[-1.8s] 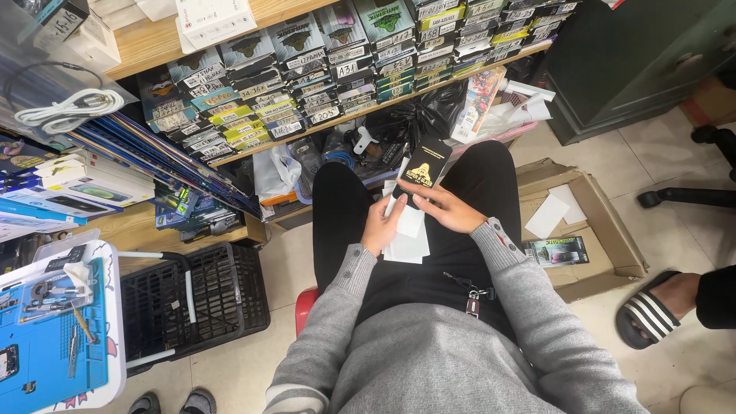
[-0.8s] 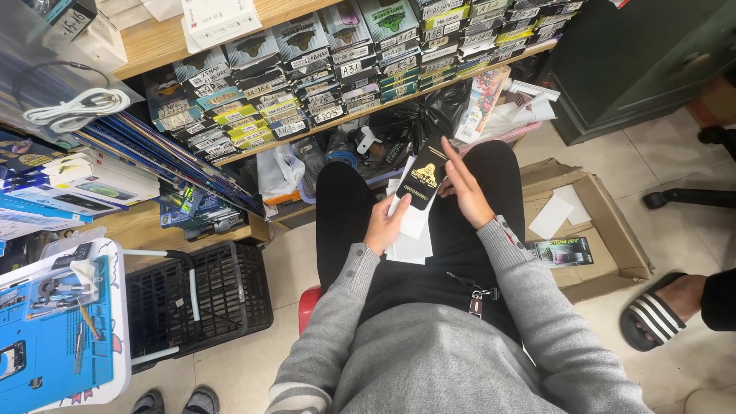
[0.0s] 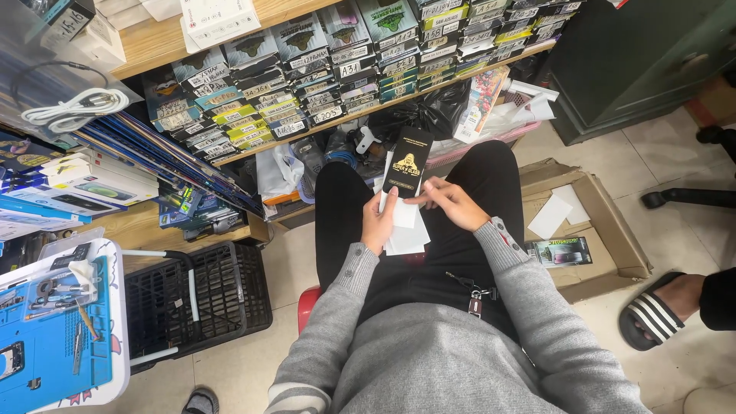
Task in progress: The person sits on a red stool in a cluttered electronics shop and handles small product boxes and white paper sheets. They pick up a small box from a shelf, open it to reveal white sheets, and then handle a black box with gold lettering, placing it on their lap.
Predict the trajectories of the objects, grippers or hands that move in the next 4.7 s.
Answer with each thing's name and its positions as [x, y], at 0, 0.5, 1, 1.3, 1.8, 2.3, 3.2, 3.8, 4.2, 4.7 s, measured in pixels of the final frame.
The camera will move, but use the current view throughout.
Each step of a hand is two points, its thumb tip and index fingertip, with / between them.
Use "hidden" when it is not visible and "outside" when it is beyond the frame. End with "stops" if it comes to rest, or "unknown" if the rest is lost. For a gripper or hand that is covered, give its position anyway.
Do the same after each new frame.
black screen protector with gold lettering: [407, 163] [417, 168] [428, 176] [427, 174] [429, 174] [432, 179] [431, 177] [416, 166] [416, 167] [425, 174]
white paper sleeve: [403, 212] [408, 214] [413, 222] [413, 222] [413, 222] [414, 224] [414, 223] [407, 214] [407, 213] [413, 219]
left hand: [402, 186]/[407, 199] [409, 191]/[412, 206] [420, 199]/[419, 215] [418, 195]/[417, 212] [416, 197]/[417, 212] [423, 201]/[422, 216] [421, 199]/[420, 215] [406, 190]/[409, 207] [407, 191]/[410, 205] [416, 195]/[417, 210]
right hand: [426, 185]/[414, 208] [452, 163]/[422, 177] [456, 157]/[449, 136] [431, 175]/[420, 155] [417, 190]/[404, 185] [448, 161]/[442, 139] [451, 158]/[435, 147] [418, 189]/[405, 174] [428, 182]/[413, 190] [450, 161]/[448, 138]

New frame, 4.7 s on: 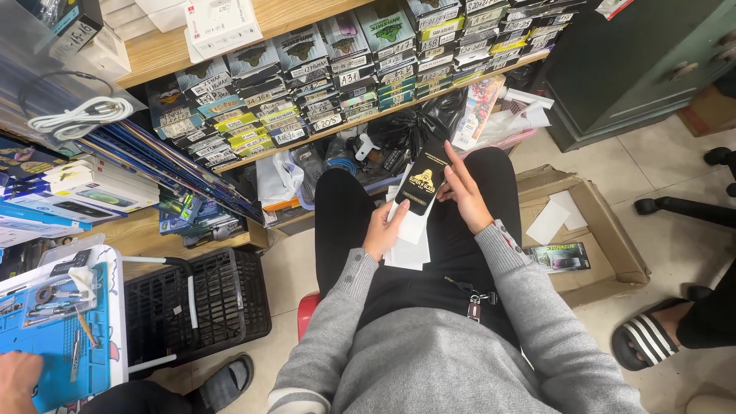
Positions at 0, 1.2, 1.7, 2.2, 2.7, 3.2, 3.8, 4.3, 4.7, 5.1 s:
black screen protector with gold lettering: [423, 179] [417, 174] [425, 179] [428, 185] [451, 164] [448, 160] [431, 175] [427, 177] [419, 184] hidden
left hand: [415, 200]/[416, 215] [409, 196]/[412, 211] [416, 201]/[417, 216] [405, 196]/[415, 195] [413, 204]/[416, 202] stops
right hand: [449, 167]/[446, 144] [438, 174]/[422, 176] [430, 182]/[429, 176] [427, 187]/[426, 188] [455, 160]/[451, 164] [449, 164]/[444, 165] [435, 182]/[445, 153] [435, 183]/[436, 162] [429, 188]/[425, 178] [421, 199]/[418, 189]

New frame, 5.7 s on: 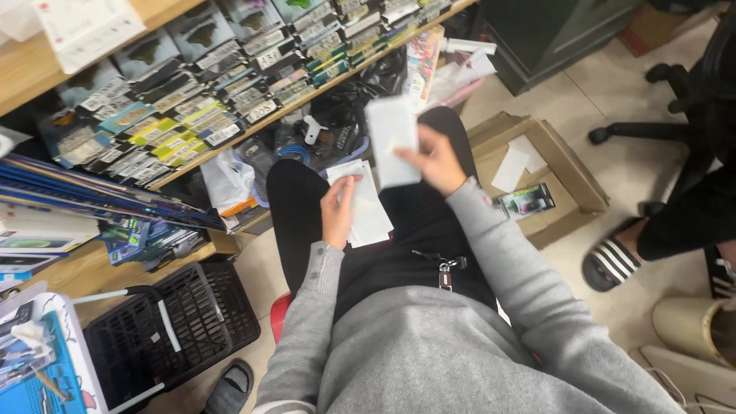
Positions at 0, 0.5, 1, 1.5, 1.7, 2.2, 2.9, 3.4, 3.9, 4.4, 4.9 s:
white paper sleeve: [393, 141] [528, 165] [525, 227] [523, 214] [520, 214] [516, 218] [513, 226] stops
black screen protector with gold lettering: hidden hidden hidden hidden hidden hidden hidden hidden hidden [387, 148] [408, 133]
white paper sleeve: [361, 205] [365, 207] [371, 203] [370, 205] [370, 204] [372, 204] [369, 207] [369, 185] [372, 186] [371, 184] [355, 184]
left hand: [352, 178]/[360, 175] [357, 182]/[368, 183] [360, 180]/[371, 181] [361, 180]/[372, 181] [362, 180]/[373, 182] [364, 185]/[374, 179] [371, 188]/[366, 176] [374, 188]/[364, 178] [377, 191]/[370, 187] [372, 186]/[371, 187] [355, 181]/[356, 179]
right hand: [397, 151]/[399, 135] [524, 171]/[533, 168] [524, 229]/[535, 233] [515, 223]/[527, 223] [511, 228]/[523, 228] [505, 222]/[512, 220] [384, 157]/[383, 149] [389, 151]/[390, 145] [388, 153]/[384, 160] [386, 145]/[386, 151] [432, 119]/[428, 124]

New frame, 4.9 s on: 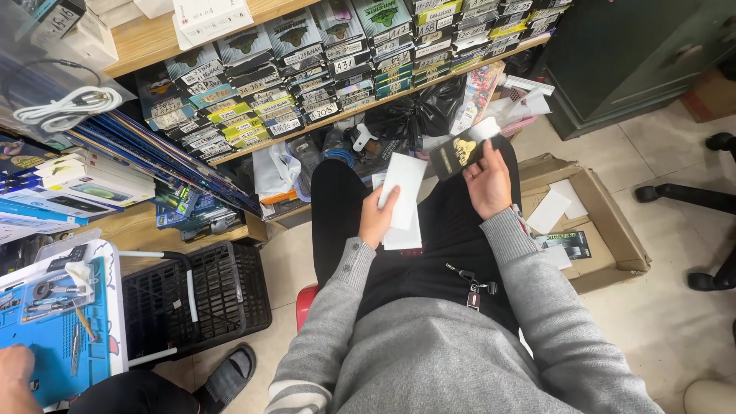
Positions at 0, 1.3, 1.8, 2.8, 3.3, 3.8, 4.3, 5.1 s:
black screen protector with gold lettering: [459, 153] [411, 160] [422, 166] [415, 161] [428, 171] [427, 170] [425, 169] [422, 167]
white paper sleeve: [400, 191] [402, 208] [408, 213] stops
left hand: [402, 187]/[401, 187] [397, 184]/[400, 198] [410, 187]/[411, 201] [399, 187]/[403, 197] [413, 193]/[413, 205] [414, 191]/[414, 206] [409, 190]/[409, 204] [408, 186]/[409, 201]
right hand: [486, 143]/[480, 147] [414, 195]/[396, 182] [454, 154]/[424, 162] [409, 192]/[392, 182] [451, 155]/[433, 147] [427, 172]/[422, 145] [415, 189]/[401, 182] [427, 169]/[420, 143]

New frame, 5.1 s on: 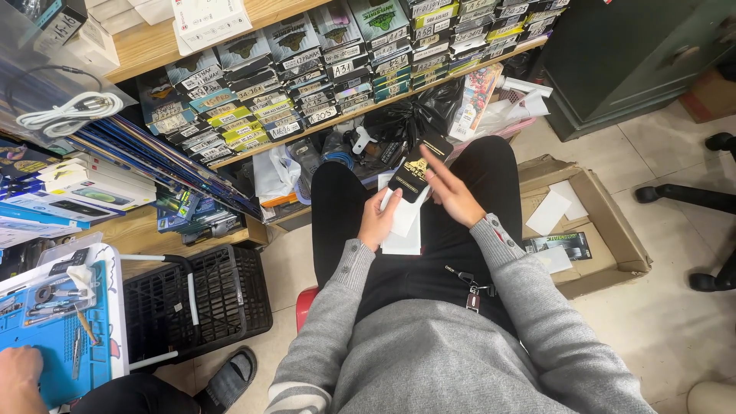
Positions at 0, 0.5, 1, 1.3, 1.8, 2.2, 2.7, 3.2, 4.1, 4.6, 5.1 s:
black screen protector with gold lettering: [420, 168] [412, 162] [422, 169] [415, 165] [405, 159] [406, 159] [409, 161] [418, 166] [420, 167] stops
right hand: [425, 169]/[418, 144] [411, 192]/[395, 187] [454, 155]/[445, 137] [431, 168]/[419, 146] [413, 191]/[400, 201] [417, 181]/[417, 211] [419, 182]/[416, 211] [451, 156]/[430, 153] [417, 185]/[405, 194] [440, 163]/[439, 136] [408, 200]/[394, 184]

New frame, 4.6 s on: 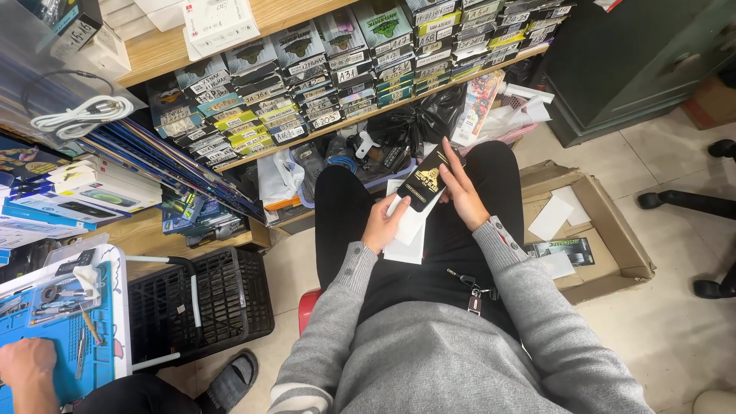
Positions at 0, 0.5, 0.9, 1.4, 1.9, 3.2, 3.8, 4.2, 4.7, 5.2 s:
black screen protector with gold lettering: [428, 178] [426, 175] [427, 175] [426, 177] [413, 166] [409, 166] [419, 170] [424, 175] [420, 171] [426, 175]
left hand: [416, 197]/[416, 210] [409, 195]/[409, 208] [413, 195]/[412, 208] [415, 196]/[415, 210] [400, 191]/[402, 204] [397, 188]/[401, 199] [407, 190]/[408, 205] [413, 194]/[413, 208] [406, 193]/[407, 206] [413, 194]/[413, 208]
right hand: [442, 167]/[441, 140] [410, 203]/[396, 188] [425, 183]/[411, 184] [445, 164]/[445, 141] [408, 201]/[394, 186] [410, 198]/[395, 183] [450, 162]/[430, 160] [446, 165]/[448, 138] [413, 197]/[400, 180] [440, 165]/[424, 165]

